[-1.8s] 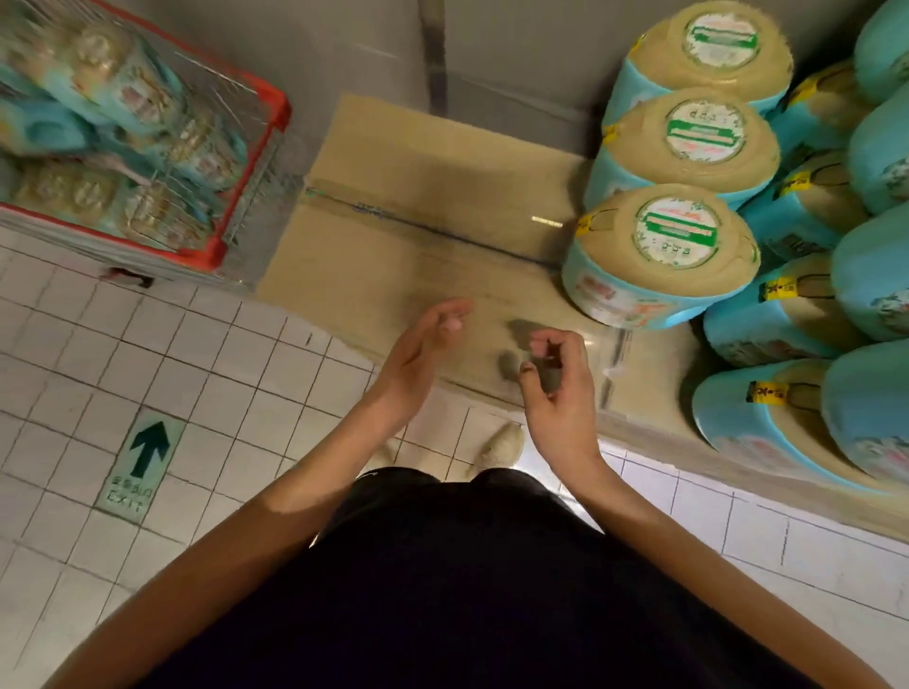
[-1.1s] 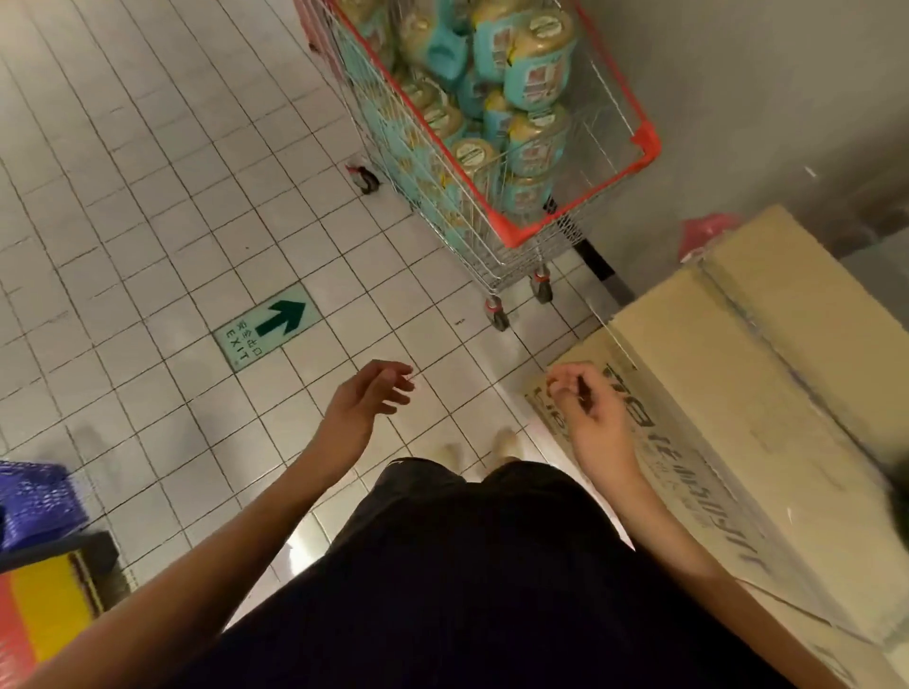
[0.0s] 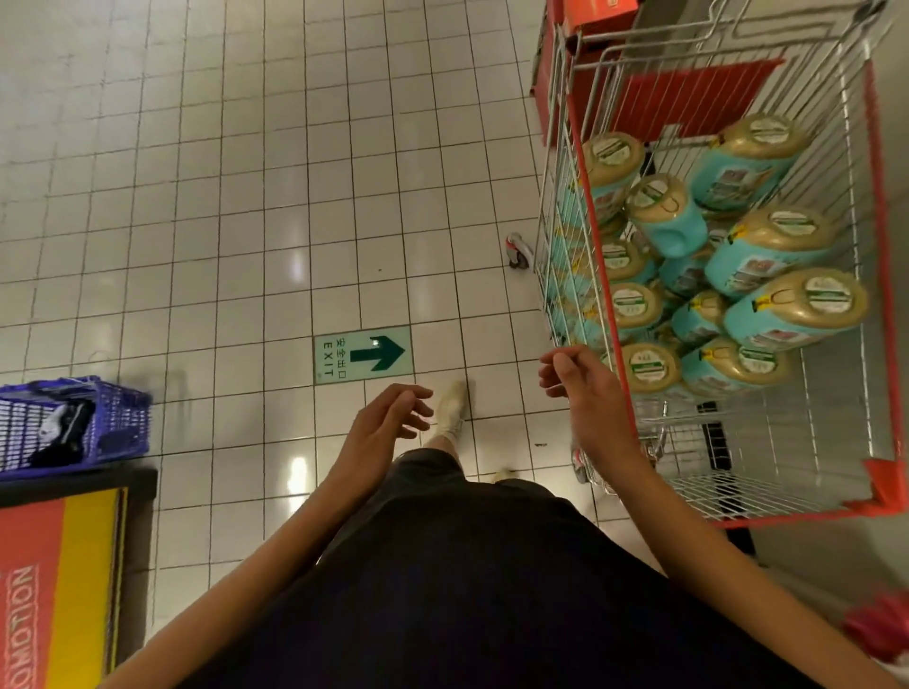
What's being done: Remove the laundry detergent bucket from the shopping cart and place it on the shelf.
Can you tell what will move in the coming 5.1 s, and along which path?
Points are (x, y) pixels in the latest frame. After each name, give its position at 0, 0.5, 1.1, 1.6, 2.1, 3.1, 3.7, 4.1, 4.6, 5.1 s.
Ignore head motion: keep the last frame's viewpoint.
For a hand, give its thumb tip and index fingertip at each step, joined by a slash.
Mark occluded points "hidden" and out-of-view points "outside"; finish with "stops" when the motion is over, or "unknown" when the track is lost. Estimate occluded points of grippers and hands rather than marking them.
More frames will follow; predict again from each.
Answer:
teal detergent bucket with gold lid: (601, 173) (601, 173) (601, 173) (611, 172) (610, 175) (670, 135) (670, 210) (648, 362) (538, 636) outside
left hand: (408, 391)/(430, 396) (492, 186)/(508, 212) (622, 142)/(614, 138) (614, 175)/(595, 135) (614, 178)/(596, 135) (702, 46)/(678, 100) (721, 132)/(711, 169) (757, 310)/(702, 348) (663, 676)/(601, 672) outside
right hand: (560, 359)/(543, 366) (589, 266)/(573, 264) (655, 164)/(655, 158) (631, 158)/(643, 134) (621, 178)/(636, 140) (744, 98)/(735, 119) (744, 204)/(709, 223) (706, 414)/(667, 404) outside outside

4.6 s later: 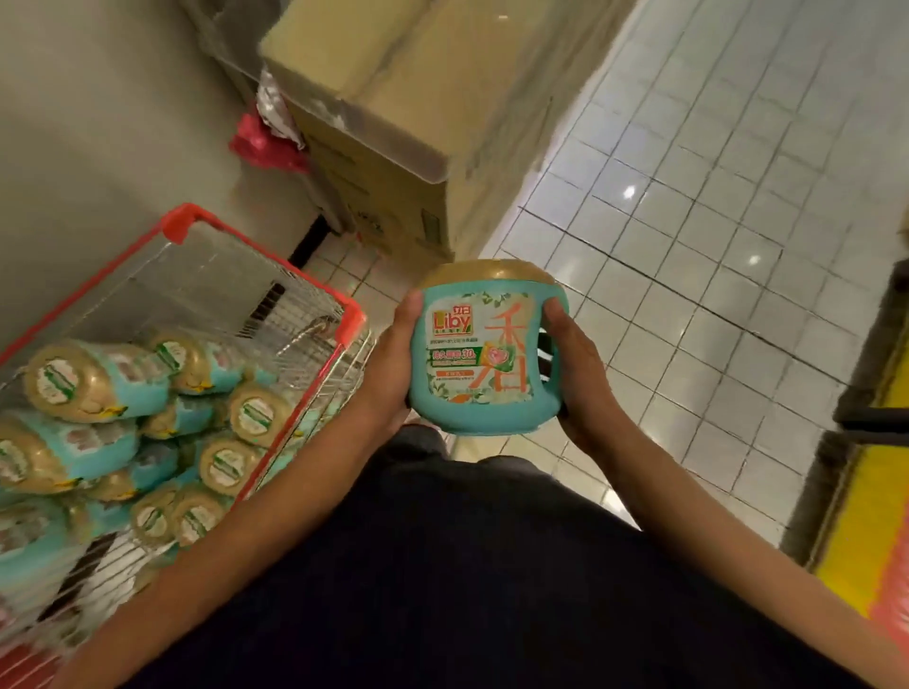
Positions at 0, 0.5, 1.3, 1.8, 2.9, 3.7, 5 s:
teal detergent bucket with gold lid: (487, 348) (625, 202) (736, 13) outside outside outside hidden
left hand: (415, 293)/(458, 308) (584, 140)/(597, 181) outside/(702, 14) outside outside outside (551, 416)/(533, 416)
right hand: (549, 305)/(518, 319) (695, 185)/(650, 208) outside/(747, 44) outside outside outside (419, 330)/(424, 345)

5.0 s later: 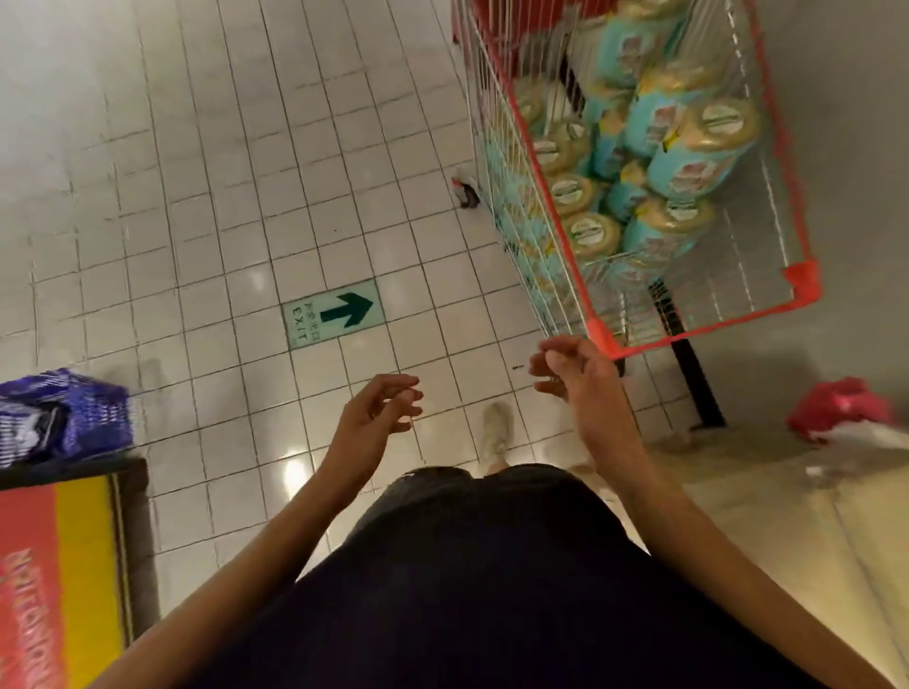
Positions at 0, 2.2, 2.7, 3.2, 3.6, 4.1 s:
teal detergent bucket with gold lid: (571, 145) (571, 145) (569, 141) (568, 137) (589, 84) outside
left hand: (403, 395)/(416, 384) (578, 93)/(572, 103) unknown
right hand: (554, 357)/(539, 350) (599, 154)/(591, 167) unknown

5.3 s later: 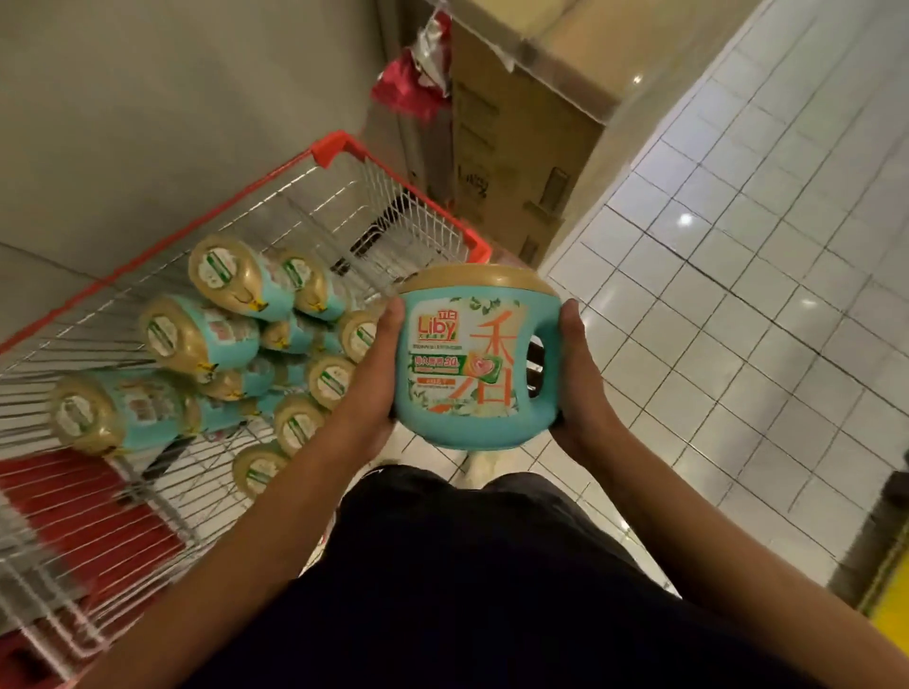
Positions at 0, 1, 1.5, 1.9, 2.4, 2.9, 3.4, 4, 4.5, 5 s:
teal detergent bucket with gold lid: (477, 357) outside outside outside outside outside outside outside outside outside
left hand: (396, 297)/(449, 314) (887, 86)/(873, 144) outside outside outside outside outside outside outside outside
right hand: (570, 306)/(516, 314) outside outside outside outside outside outside outside outside outside

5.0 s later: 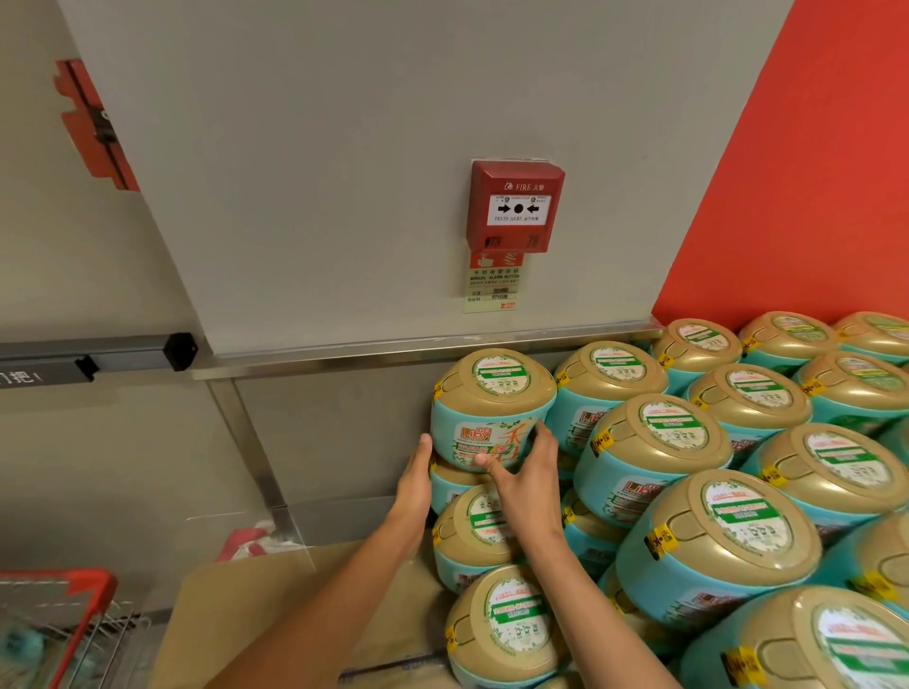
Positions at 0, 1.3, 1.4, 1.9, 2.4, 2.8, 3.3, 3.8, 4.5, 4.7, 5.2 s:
left hand: (425, 438)/(438, 444) (461, 514)/(464, 514) (462, 511)/(457, 510) (454, 520)/(458, 517) (448, 536)/(438, 522) (447, 537)/(440, 522) (440, 553)/(450, 546) outside outside unknown
right hand: (477, 455)/(529, 419) (474, 583)/(510, 533) (481, 575)/(518, 526) (501, 570)/(523, 525) (529, 659)/(553, 604) (532, 652)/(550, 609) outside/(551, 666) outside outside outside unknown

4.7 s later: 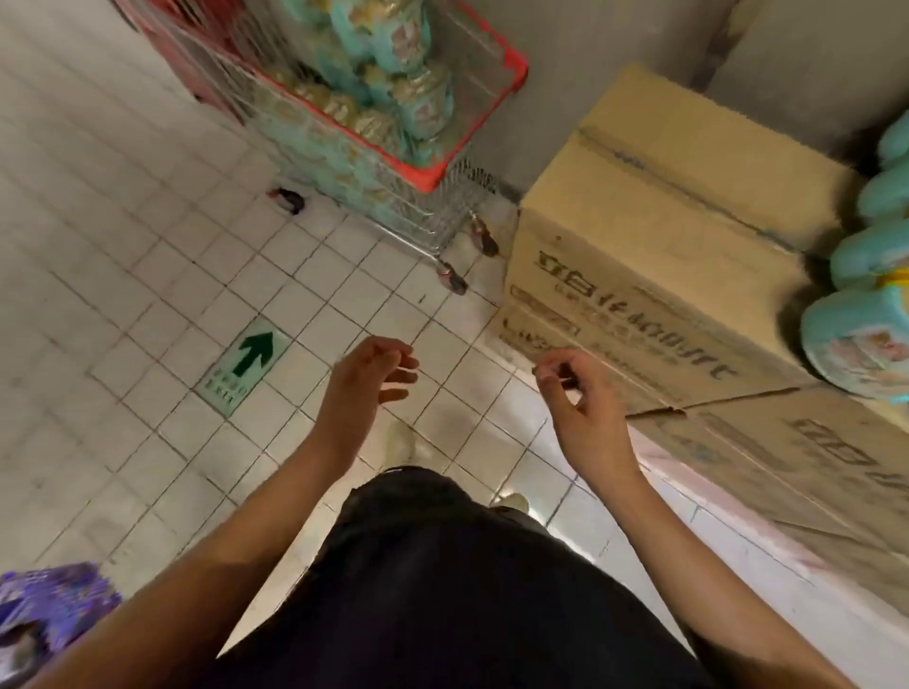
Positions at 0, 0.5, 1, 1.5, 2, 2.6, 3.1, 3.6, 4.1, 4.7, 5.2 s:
teal detergent bucket with gold lid: (384, 26) (384, 26) (384, 26) (384, 26) (384, 26) (384, 26) (405, 18) (408, 30) (361, 19) outside (209, 80)
left hand: (388, 358)/(408, 360) (136, 316)/(158, 312) (102, 128)/(127, 133) (34, 28)/(55, 30) outside outside (376, 30)/(379, 39) (384, 26)/(394, 49) outside/(348, 27) outside outside/(221, 43)
right hand: (540, 371)/(531, 366) (295, 251)/(280, 247) (270, 146)/(257, 141) outside outside outside outside outside outside outside (200, 78)/(231, 97)

